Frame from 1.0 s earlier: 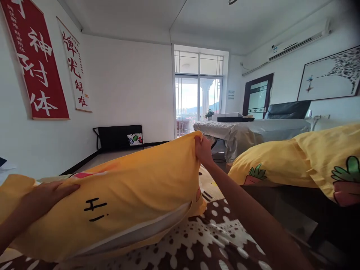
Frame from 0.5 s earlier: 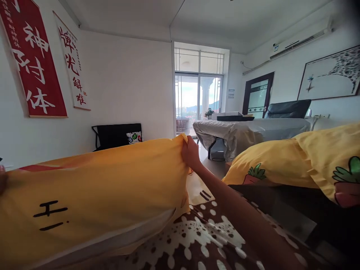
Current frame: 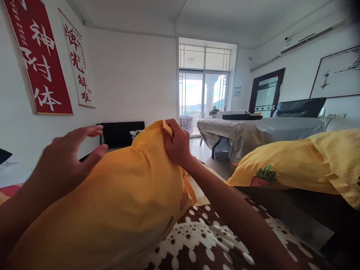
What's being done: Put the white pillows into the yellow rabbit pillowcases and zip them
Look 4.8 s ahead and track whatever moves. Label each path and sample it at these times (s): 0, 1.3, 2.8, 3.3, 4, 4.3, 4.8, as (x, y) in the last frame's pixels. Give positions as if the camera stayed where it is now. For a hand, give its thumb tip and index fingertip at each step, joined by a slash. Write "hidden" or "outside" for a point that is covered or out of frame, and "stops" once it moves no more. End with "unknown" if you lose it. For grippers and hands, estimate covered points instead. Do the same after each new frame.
white pillow in yellow rabbit pillowcase: (107, 210) (104, 193) (111, 213) (115, 205) (111, 188) (108, 183) (104, 191)
left hand: (120, 143)/(116, 125) (127, 115)/(125, 113) (194, 140)/(175, 148) (180, 130)/(163, 140) (155, 108)/(129, 119) (140, 100)/(114, 114) (148, 104)/(121, 120)
right hand: (166, 128)/(165, 130) (183, 177)/(186, 186) (177, 180)/(178, 181) (188, 187)/(190, 196) (185, 183)/(182, 186) (185, 180)/(183, 187) (168, 185)/(167, 183)

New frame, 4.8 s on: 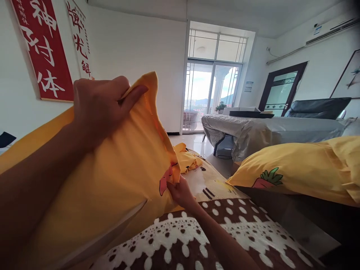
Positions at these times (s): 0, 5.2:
white pillow in yellow rabbit pillowcase: (93, 184) (100, 194)
left hand: (144, 88)/(110, 105) (176, 223)/(172, 222)
right hand: (165, 180)/(164, 177) (179, 214)/(182, 222)

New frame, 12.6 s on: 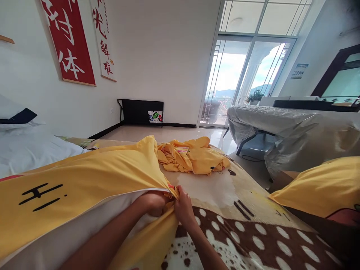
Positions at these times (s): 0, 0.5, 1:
left hand: (162, 210)/(169, 205) (161, 210)/(163, 213) unknown

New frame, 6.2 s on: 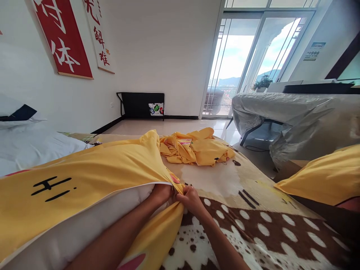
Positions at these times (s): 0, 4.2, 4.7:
white pillow in yellow rabbit pillowcase: (90, 189) (140, 165) (154, 192)
right hand: (179, 197)/(183, 199) (208, 182)/(209, 191) (209, 212)/(206, 207)

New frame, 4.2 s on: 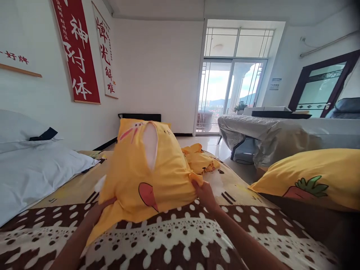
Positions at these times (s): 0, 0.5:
white pillow in yellow rabbit pillowcase: (147, 169) (156, 189)
right hand: (192, 178)/(194, 185) (196, 203)/(194, 200)

